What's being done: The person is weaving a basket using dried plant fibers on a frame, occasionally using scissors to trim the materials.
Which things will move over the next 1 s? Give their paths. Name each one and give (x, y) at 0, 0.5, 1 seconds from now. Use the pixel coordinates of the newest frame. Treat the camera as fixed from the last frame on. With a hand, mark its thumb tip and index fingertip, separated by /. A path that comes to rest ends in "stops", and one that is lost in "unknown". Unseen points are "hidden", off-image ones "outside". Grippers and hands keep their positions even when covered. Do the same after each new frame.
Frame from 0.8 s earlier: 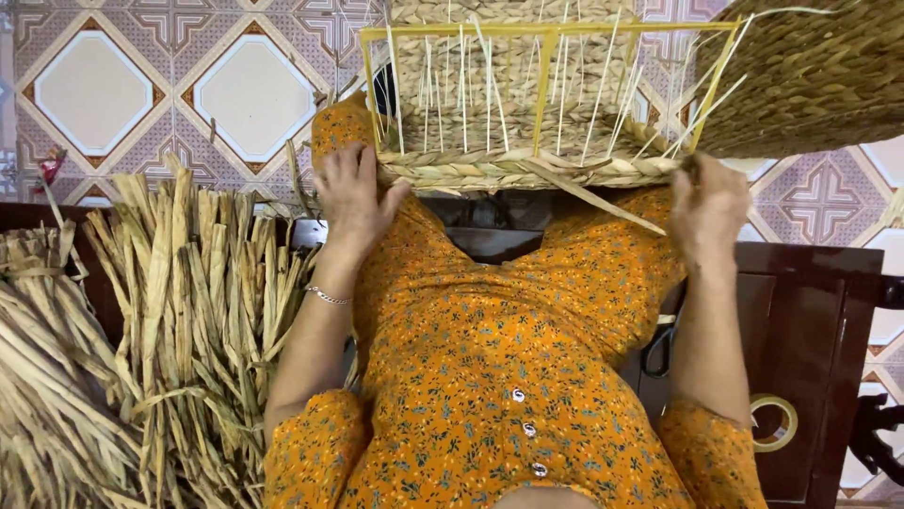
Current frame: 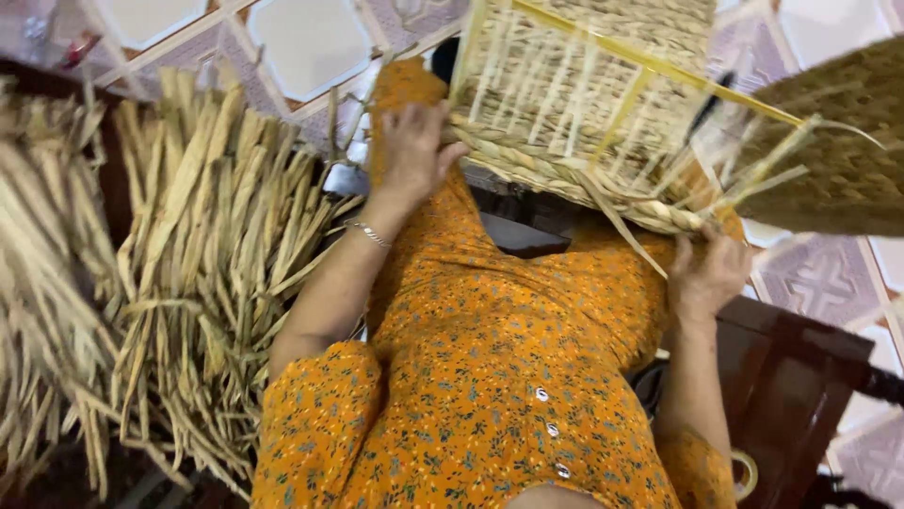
dried plant fiber strand: hidden (198, 183) (257, 215)
left hand: (463, 149)/(449, 101) (240, 171)/(226, 155) (277, 199)/(276, 197)
right hand: (683, 239)/(706, 233) (690, 257)/(704, 252) (691, 232)/(705, 226)

